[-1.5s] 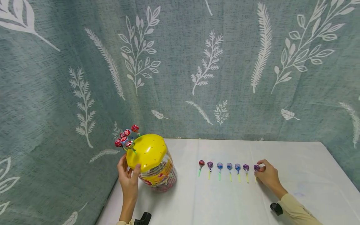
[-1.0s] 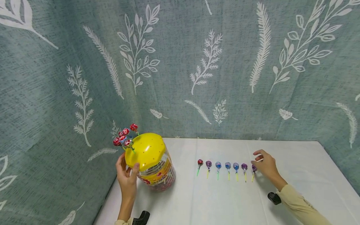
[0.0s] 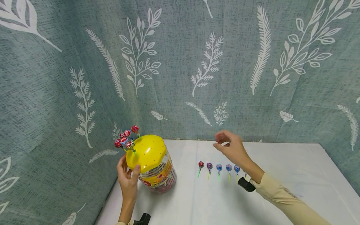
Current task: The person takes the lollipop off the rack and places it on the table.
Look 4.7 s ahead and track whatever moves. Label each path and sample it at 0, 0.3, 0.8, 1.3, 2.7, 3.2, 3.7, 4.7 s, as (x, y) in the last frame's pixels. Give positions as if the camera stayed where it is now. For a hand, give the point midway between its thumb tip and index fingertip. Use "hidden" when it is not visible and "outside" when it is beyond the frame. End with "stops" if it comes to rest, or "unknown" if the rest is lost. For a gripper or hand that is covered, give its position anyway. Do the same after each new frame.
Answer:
green-wrapped lollipop: (130, 146) (130, 146) (130, 146) (130, 146) (131, 145) (136, 138) (152, 142) (182, 156)
right hand: (209, 140) (198, 137) (180, 137) (160, 137) (129, 145) (134, 139) (149, 143) (177, 156)

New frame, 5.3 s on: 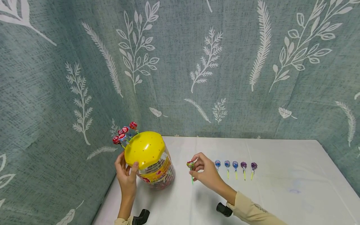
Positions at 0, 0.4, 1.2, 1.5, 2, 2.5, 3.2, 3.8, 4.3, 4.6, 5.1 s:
green-wrapped lollipop: (191, 166) (194, 172) (197, 184) stops
red-wrapped lollipop: (133, 126) (133, 126) (133, 126) (133, 126) (133, 126) (133, 126) (133, 126) (133, 126) (133, 126) (135, 127) (137, 117)
right hand: (185, 166) (189, 173) (193, 184) (193, 185) (194, 176) (186, 159) (165, 135) (143, 126) (129, 127) (130, 127) (132, 117)

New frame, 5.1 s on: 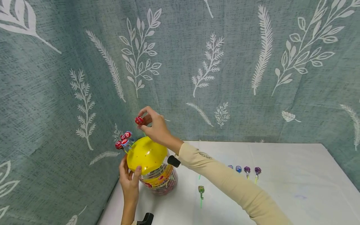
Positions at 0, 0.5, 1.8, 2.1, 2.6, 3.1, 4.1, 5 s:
red-wrapped lollipop: (139, 121) (152, 123) (189, 143) (193, 148) (201, 157) (205, 166) (212, 182) (212, 189)
right hand: (134, 121) (146, 124) (182, 143) (187, 148) (194, 157) (199, 166) (206, 181) (205, 188)

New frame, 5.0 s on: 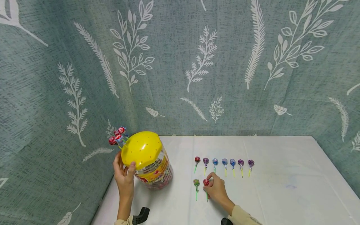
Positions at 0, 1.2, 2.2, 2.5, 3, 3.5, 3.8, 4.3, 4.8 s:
red-wrapped lollipop: (206, 183) (202, 190) stops
right hand: (200, 182) (197, 170) (172, 143) (164, 139) (151, 133) (137, 129) (128, 129) (118, 132) (119, 128)

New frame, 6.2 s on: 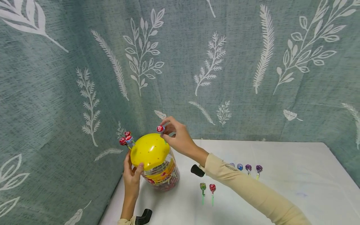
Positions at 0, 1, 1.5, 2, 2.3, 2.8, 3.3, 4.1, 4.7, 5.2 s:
blue-wrapped lollipop: (161, 130) (186, 143) (199, 150) (208, 155) (211, 160) (218, 167) (224, 176) (226, 187) stops
right hand: (157, 130) (180, 143) (193, 150) (201, 157) (205, 161) (212, 168) (218, 176) (218, 188) stops

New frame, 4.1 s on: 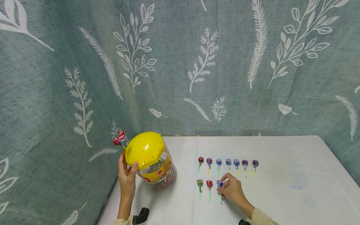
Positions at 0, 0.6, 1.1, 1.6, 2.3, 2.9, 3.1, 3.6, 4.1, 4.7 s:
blue-wrapped lollipop: (220, 184) (221, 185) (220, 185) (227, 190) (227, 190) (227, 190) (227, 190) (227, 190) hidden hidden
right hand: (214, 184) (214, 185) (214, 182) (206, 168) (178, 144) (156, 137) (147, 135) (125, 137) (117, 142) (121, 138)

